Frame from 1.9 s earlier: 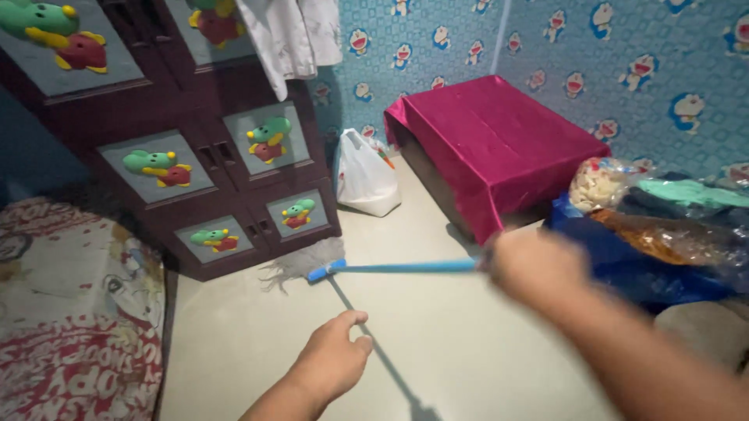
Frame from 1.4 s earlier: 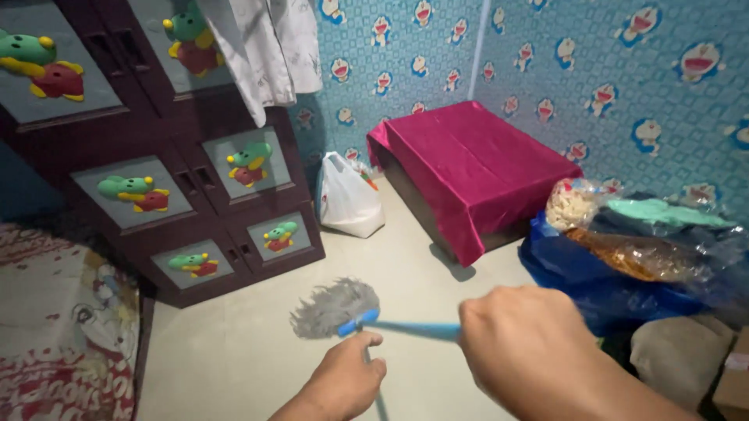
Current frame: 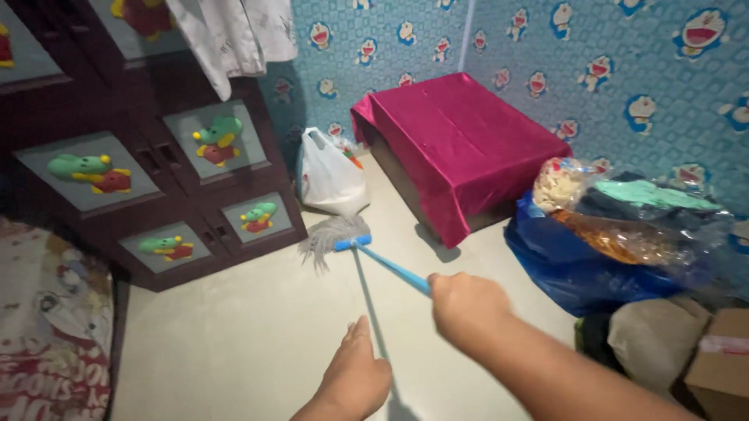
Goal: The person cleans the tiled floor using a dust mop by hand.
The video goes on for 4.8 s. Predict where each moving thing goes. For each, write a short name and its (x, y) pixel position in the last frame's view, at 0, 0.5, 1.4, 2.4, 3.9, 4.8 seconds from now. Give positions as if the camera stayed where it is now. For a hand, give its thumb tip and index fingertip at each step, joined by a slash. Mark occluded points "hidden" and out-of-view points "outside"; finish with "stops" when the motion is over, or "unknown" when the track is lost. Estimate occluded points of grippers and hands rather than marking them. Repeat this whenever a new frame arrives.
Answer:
blue-handled mop with gray strings: (353, 242) (344, 274) (349, 302) (302, 313) (360, 271) (354, 283)
left hand: (374, 363)/(356, 319) (349, 352)/(345, 319) outside/(425, 327) (334, 370)/(346, 309) (426, 334)/(421, 274) (448, 365)/(452, 310)
right hand: (443, 298)/(438, 292) (425, 323)/(423, 311) outside (441, 408)/(445, 390) (471, 345)/(479, 330) (491, 388)/(484, 350)

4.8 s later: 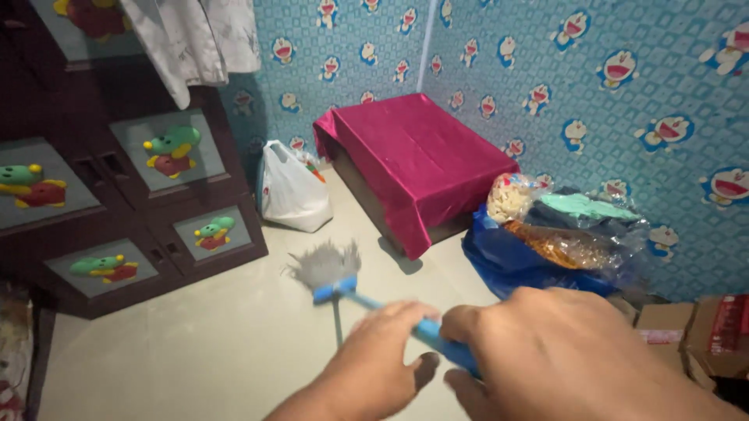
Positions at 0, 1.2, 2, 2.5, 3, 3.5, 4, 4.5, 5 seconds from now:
blue-handled mop with gray strings: (336, 290) (328, 275) (394, 291) (430, 317) (447, 293) (436, 310) (405, 323) (411, 287) (358, 323)
left hand: (428, 364)/(429, 312) (416, 360)/(413, 304) (469, 373)/(490, 321) (470, 402)/(484, 349) (437, 395)/(447, 326) outside/(439, 358) outside/(400, 360) outside/(416, 350) outside/(402, 400)
right hand: (471, 381)/(462, 346) (433, 329)/(441, 319) (415, 346)/(435, 340) (460, 399)/(474, 403) (456, 365)/(472, 365) outside/(451, 417) (435, 412)/(448, 416) outside outside

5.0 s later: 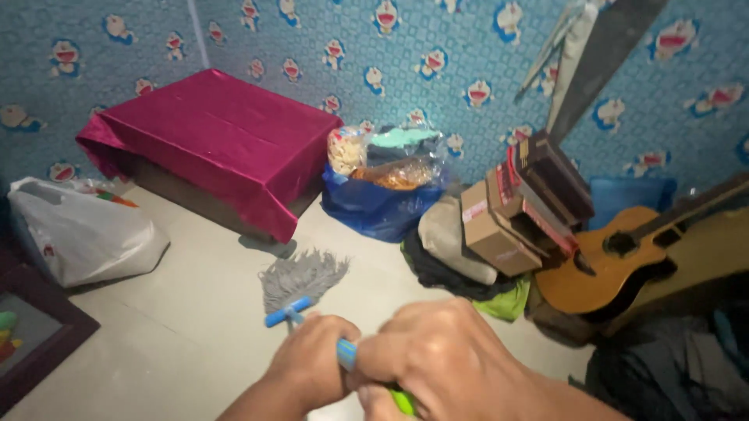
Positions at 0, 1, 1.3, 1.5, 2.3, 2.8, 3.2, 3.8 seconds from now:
blue-handled mop with gray strings: (289, 311) (296, 287) (270, 273) (278, 270) (299, 287) (318, 298) (303, 281) (236, 238)
left hand: (365, 362)/(355, 349) (359, 318)/(328, 276) (351, 322)/(318, 280) (348, 325)/(310, 281) (384, 336)/(353, 270) (390, 324)/(348, 273) (368, 335)/(334, 274) (337, 323)/(308, 262)
right hand: (379, 394)/(381, 383) (434, 255)/(428, 249) (366, 281)/(364, 271) (407, 278)/(395, 262) (422, 306)/(415, 284) (400, 291)/(403, 283) (408, 301)/(404, 287) (375, 297)/(369, 279)

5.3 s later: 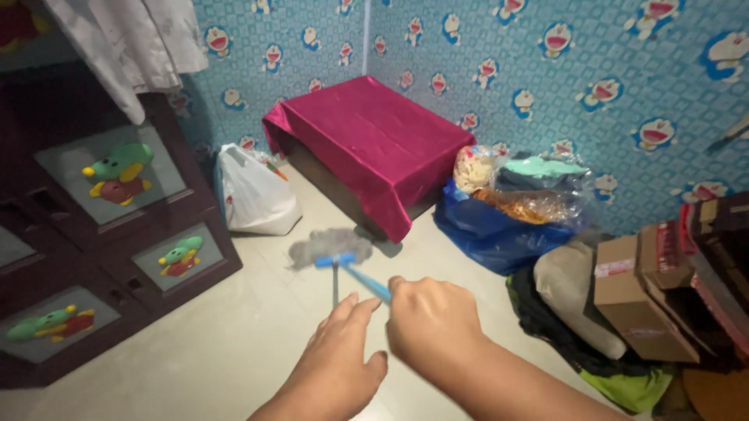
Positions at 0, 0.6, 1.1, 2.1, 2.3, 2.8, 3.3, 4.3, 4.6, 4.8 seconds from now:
blue-handled mop with gray strings: (336, 261) (330, 283) (331, 271) (308, 296) (318, 290) (347, 264) (380, 278) (385, 275) (423, 318) (401, 295)
left hand: (381, 362)/(371, 299) (374, 356)/(367, 296) (380, 359)/(372, 300) (370, 344)/(364, 288) (371, 354)/(367, 300) (401, 335)/(386, 288) (445, 352)/(419, 304) (447, 372)/(406, 316) (444, 377)/(403, 317) (441, 380)/(405, 323)
right hand: (408, 320)/(407, 305) (434, 302)/(432, 295) (436, 366)/(434, 338) (426, 309)/(424, 299) (405, 270)/(415, 255) (437, 330)/(438, 309) (469, 316)/(464, 300) (451, 328)/(448, 309) (486, 350)/(479, 326) (465, 350)/(455, 328)

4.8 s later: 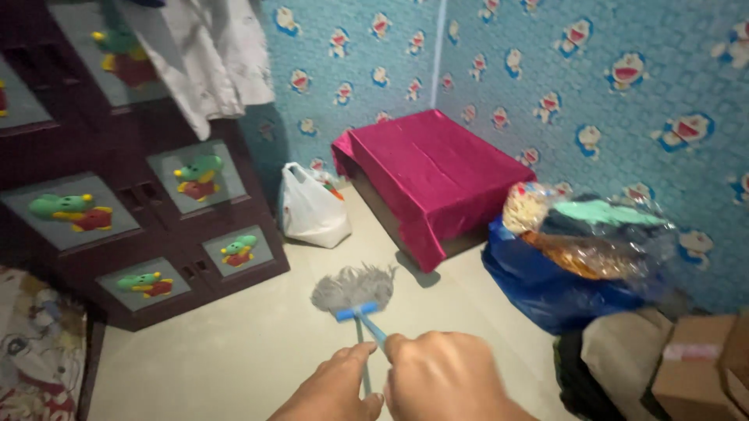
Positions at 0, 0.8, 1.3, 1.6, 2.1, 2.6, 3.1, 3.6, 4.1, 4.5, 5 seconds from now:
blue-handled mop with gray strings: (357, 311) (353, 304) (360, 318) (355, 308) (353, 326) (335, 299) (344, 338) (318, 315) (292, 342) (234, 375) (231, 352)
left hand: (380, 404)/(368, 342) (370, 401)/(366, 345) (362, 413)/(353, 353) (370, 413)/(363, 356) outside/(360, 367) outside/(361, 381) outside/(362, 378) outside/(343, 384) outside/(323, 394) outside outside
right hand: (406, 380)/(404, 356) (386, 387)/(384, 358) (415, 395)/(409, 360) (428, 363)/(420, 346) (444, 390)/(437, 367) (447, 343)/(445, 336) (426, 367)/(434, 364) (414, 383)/(413, 376) (357, 404)/(358, 393) outside outside

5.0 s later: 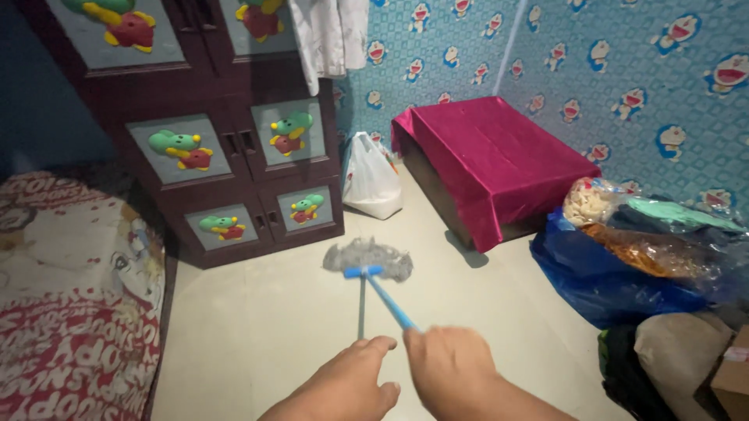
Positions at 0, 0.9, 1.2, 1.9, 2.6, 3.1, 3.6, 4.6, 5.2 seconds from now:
blue-handled mop with gray strings: (364, 271) (350, 266) (363, 297) (402, 263) (389, 265) (425, 304) (434, 304) (422, 321) (404, 283)
left hand: (390, 394)/(383, 342) (385, 398)/(380, 351) (386, 380)/(379, 340) (439, 370)/(425, 333) (453, 366)/(431, 330) (474, 387)/(447, 347) (476, 363)/(453, 316) (473, 342)/(467, 324) (450, 343)/(408, 296)
right hand: (428, 365)/(423, 350) (444, 355)/(431, 334) (501, 346)/(500, 337) (503, 327)/(492, 314) (494, 326)/(480, 317) (480, 349)/(482, 323) (533, 362)/(514, 342) (474, 344)/(486, 339) (476, 310)/(474, 294)

